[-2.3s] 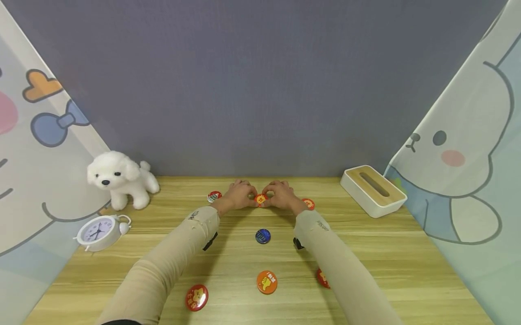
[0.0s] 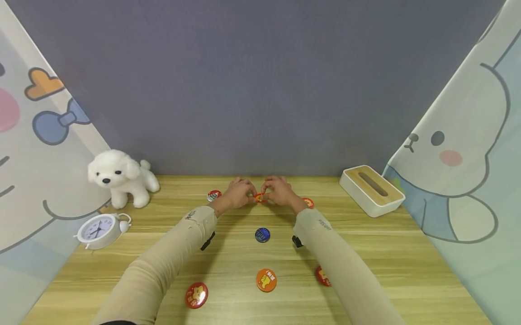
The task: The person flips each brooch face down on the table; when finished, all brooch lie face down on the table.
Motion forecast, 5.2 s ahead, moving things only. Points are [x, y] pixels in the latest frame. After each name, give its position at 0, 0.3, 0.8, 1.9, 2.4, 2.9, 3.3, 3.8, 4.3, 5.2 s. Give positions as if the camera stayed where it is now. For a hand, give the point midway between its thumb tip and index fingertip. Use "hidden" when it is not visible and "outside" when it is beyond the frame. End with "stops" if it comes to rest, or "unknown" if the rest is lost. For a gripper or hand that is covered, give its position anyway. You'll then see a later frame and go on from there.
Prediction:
left hand: [255, 202] [255, 203] [257, 204] [257, 207] [256, 205] [256, 204] [258, 200] [221, 183] [208, 192] [207, 197]
right hand: [261, 198] [261, 199] [263, 202] [265, 204] [268, 204] [268, 205] [267, 203] [252, 189] [224, 192] [212, 196]

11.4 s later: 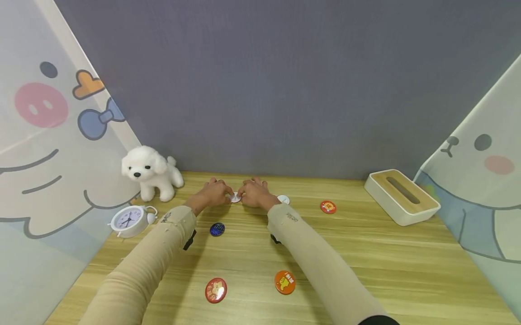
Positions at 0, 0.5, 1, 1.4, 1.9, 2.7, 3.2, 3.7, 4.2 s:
left hand: [229, 201] [229, 201] [221, 199] [212, 215] [207, 231] stops
right hand: [238, 201] [237, 201] [234, 204] [225, 219] [215, 231] stops

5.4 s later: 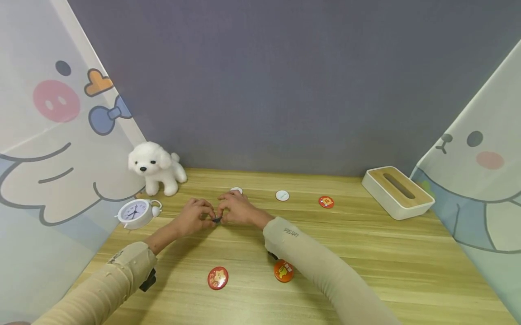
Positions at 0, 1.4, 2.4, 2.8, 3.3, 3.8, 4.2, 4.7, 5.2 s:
left hand: [210, 227] [213, 230] [213, 230] [212, 231] [211, 232] [211, 232] [211, 231] [207, 237] [208, 274]
right hand: [216, 225] [217, 232] [218, 232] [221, 233] [221, 235] [221, 234] [219, 234] [222, 247] [217, 269]

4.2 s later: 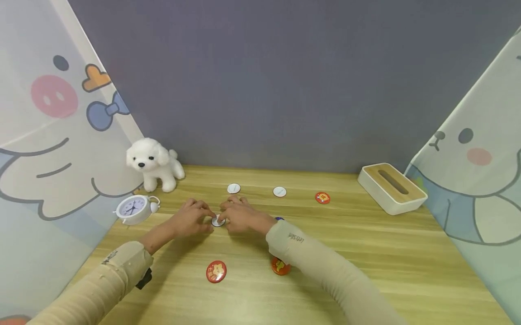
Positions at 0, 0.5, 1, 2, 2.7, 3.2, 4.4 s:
left hand: [210, 226] [206, 231] [207, 268] [209, 278] [208, 280] [206, 279] [204, 276]
right hand: [218, 229] [221, 241] [215, 263] [213, 276] [213, 276] [213, 272] [213, 269]

